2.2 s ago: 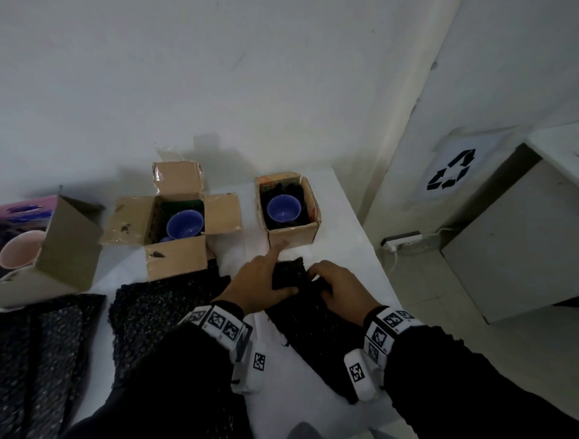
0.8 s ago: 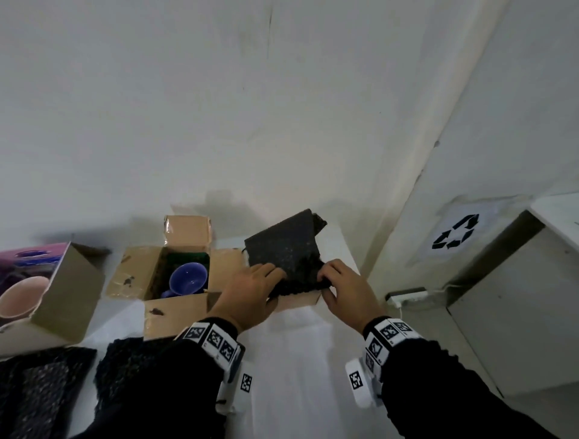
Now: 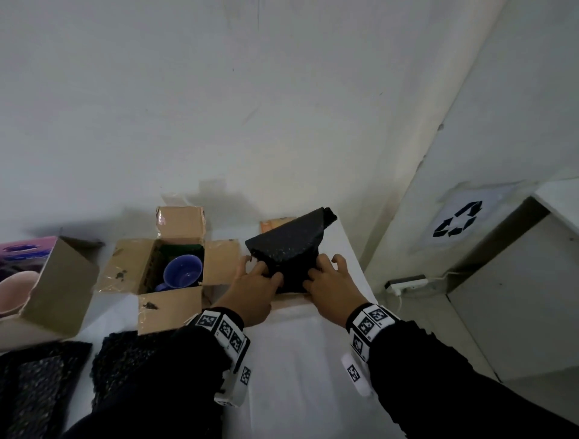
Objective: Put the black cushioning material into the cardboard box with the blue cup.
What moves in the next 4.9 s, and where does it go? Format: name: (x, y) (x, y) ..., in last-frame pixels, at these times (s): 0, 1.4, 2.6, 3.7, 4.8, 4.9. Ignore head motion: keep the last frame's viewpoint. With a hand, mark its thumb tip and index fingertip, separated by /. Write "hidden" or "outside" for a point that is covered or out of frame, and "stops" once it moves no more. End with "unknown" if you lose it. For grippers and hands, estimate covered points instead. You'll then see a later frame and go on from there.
black bubble wrap sheet: (289, 252) (291, 288) (285, 283) (290, 291) stops
left hand: (264, 300)/(275, 282) (257, 284)/(256, 276) (280, 293)/(272, 279) (275, 301)/(263, 299) (285, 340)/(284, 328) (281, 346)/(280, 333)
right hand: (319, 299)/(315, 296) (308, 244)/(334, 240) (297, 287)/(296, 275) (310, 291)/(313, 291) (303, 338)/(305, 330) (305, 335)/(304, 332)

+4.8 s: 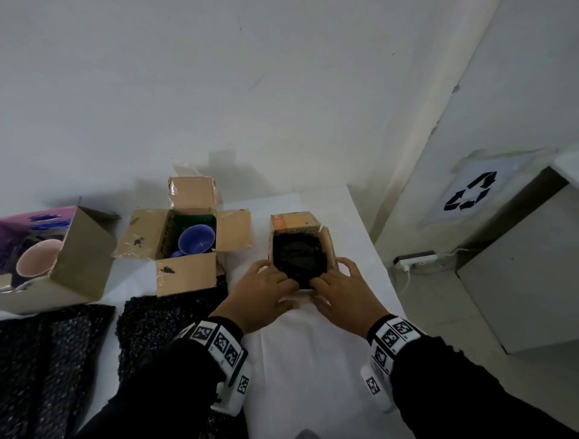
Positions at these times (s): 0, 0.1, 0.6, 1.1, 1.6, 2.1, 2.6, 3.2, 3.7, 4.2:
black bubble wrap sheet: (299, 258) (299, 258) (299, 258) (296, 258) (289, 257) (300, 242) (300, 242) hidden hidden hidden
small cardboard box with lid: (301, 258) (301, 258) (301, 258) (301, 258) (301, 258) (301, 244) (304, 242) (304, 247) stops
left hand: (296, 301)/(295, 292) (292, 307)/(291, 297) (273, 298)/(290, 291) (271, 301)/(288, 293) (279, 293)/(284, 284) (287, 279)/(290, 269) (262, 222)/(274, 236) (294, 256)/(286, 247) (289, 271)/(290, 258) (302, 275)/(296, 261)
right hand: (314, 300)/(315, 294) (316, 298)/(314, 296) (328, 298)/(314, 289) (304, 281)/(324, 268) (283, 249)/(294, 235) (308, 207)/(322, 205) (318, 208)/(313, 205) (313, 250)/(333, 251) (315, 279)/(338, 269) (315, 275)/(335, 267)

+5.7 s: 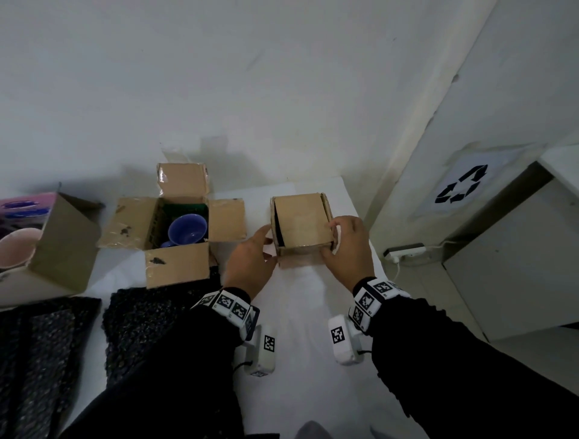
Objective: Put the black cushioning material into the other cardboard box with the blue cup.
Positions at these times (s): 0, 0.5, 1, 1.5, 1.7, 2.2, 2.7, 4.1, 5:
black bubble wrap sheet: (149, 324) (149, 324) (157, 377) (154, 328) (152, 293) (173, 296) (197, 312) (182, 207) (128, 244)
left hand: (276, 257)/(271, 225) (168, 310)/(173, 302) (141, 379)/(144, 326) (112, 303)/(120, 296) (117, 294)/(105, 268) (109, 291)/(138, 304) (161, 381)/(162, 325) (158, 320)/(182, 289) (88, 229)/(95, 222)
right hand: (327, 248)/(330, 229) (203, 318)/(201, 310) (181, 342)/(181, 342) (187, 292)/(188, 286) (196, 273)/(188, 259) (220, 279)/(214, 276) (238, 306)/(236, 298) (191, 209)/(189, 204) (145, 198)/(156, 204)

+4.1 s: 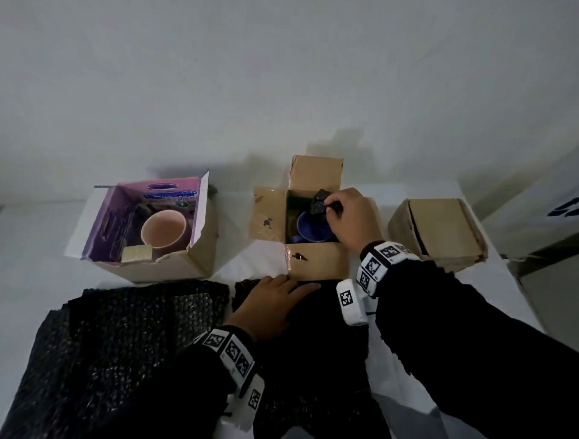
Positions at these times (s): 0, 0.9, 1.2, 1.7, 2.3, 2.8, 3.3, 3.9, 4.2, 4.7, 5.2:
black bubble wrap sheet: (321, 203) (302, 245) (310, 229) (301, 187) (312, 207) (311, 210) (309, 210) (305, 202) (302, 203) (310, 208) hidden
black bubble wrap sheet: (312, 353) (312, 353) (312, 353) (312, 353) (312, 353) (312, 353) (312, 353) (312, 353) (312, 353) (312, 353) (305, 341)
left hand: (299, 317)/(315, 287) (270, 223)/(274, 216) (299, 208)/(294, 201) (284, 192)/(289, 166) (298, 219)/(288, 213) (288, 220)/(293, 206) (303, 221)/(295, 215) (308, 219)/(289, 222) (328, 256)/(299, 226) (309, 263)/(298, 250) (308, 345)/(304, 291)
right hand: (330, 206)/(327, 200) (320, 195)/(322, 201) (313, 214)/(321, 201) (333, 201)/(330, 192) (324, 222)/(327, 214) (325, 209)/(319, 204) (316, 219)/(318, 211) (327, 219)/(326, 210) (329, 221)/(326, 208) (340, 243)/(335, 241) (311, 353)/(315, 332)

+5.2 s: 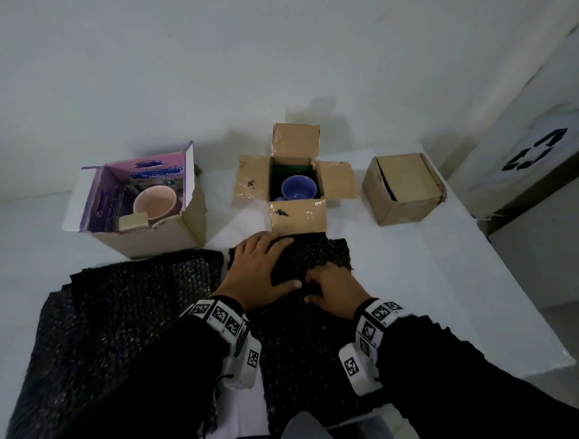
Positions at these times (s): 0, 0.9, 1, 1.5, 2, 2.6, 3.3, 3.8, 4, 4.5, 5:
black bubble wrap sheet: (299, 299) (299, 209) (301, 203) (300, 201) (304, 198) (306, 211) hidden hidden hidden hidden hidden
black bubble wrap sheet: hidden (305, 302) (305, 302) (305, 302) (305, 302) (305, 302) (305, 302) (305, 302) (305, 302) (302, 294) (309, 243)
left hand: (300, 284)/(292, 241) (286, 193)/(293, 187) (290, 196)/(301, 183) (282, 194)/(295, 191) (297, 194)/(297, 163) (295, 219)/(295, 202) (297, 212)/(289, 210) (297, 212)/(285, 211) (295, 210)/(289, 202) (282, 244)/(281, 223) (295, 266)/(295, 258)
right hand: (303, 297)/(305, 280) (323, 183)/(330, 204) (310, 194)/(321, 192) (318, 190)/(311, 187) (310, 200)/(302, 179) (315, 209)/(320, 198) (315, 219)/(307, 200) (318, 213)/(316, 202) (321, 215)/(314, 200) (306, 284)/(311, 272) (328, 222)/(335, 227)

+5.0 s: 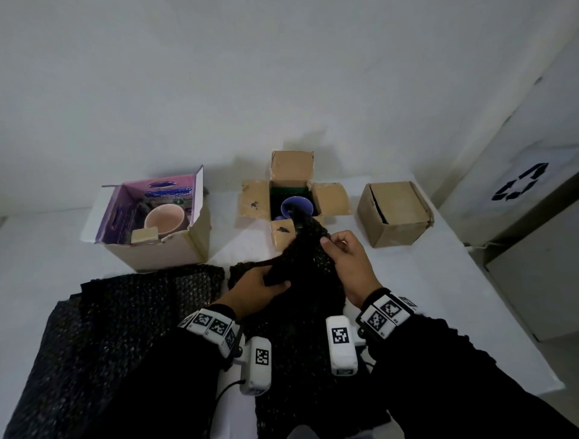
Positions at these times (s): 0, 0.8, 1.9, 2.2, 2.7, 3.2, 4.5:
black bubble wrap sheet: (306, 262) (296, 231) (283, 213) (277, 213) (279, 212) (277, 220) (279, 225)
left hand: (291, 281)/(291, 274) (278, 217)/(283, 205) (273, 208)/(270, 209) (270, 208)/(275, 200) (272, 215)/(276, 199) (281, 233)/(275, 225) (276, 229)/(273, 218)
right hand: (322, 240)/(329, 246) (312, 237)/(321, 222) (292, 219)/(294, 206) (281, 212)/(282, 216) (284, 218)/(278, 216) (278, 208)/(270, 208) (290, 229)/(291, 228)

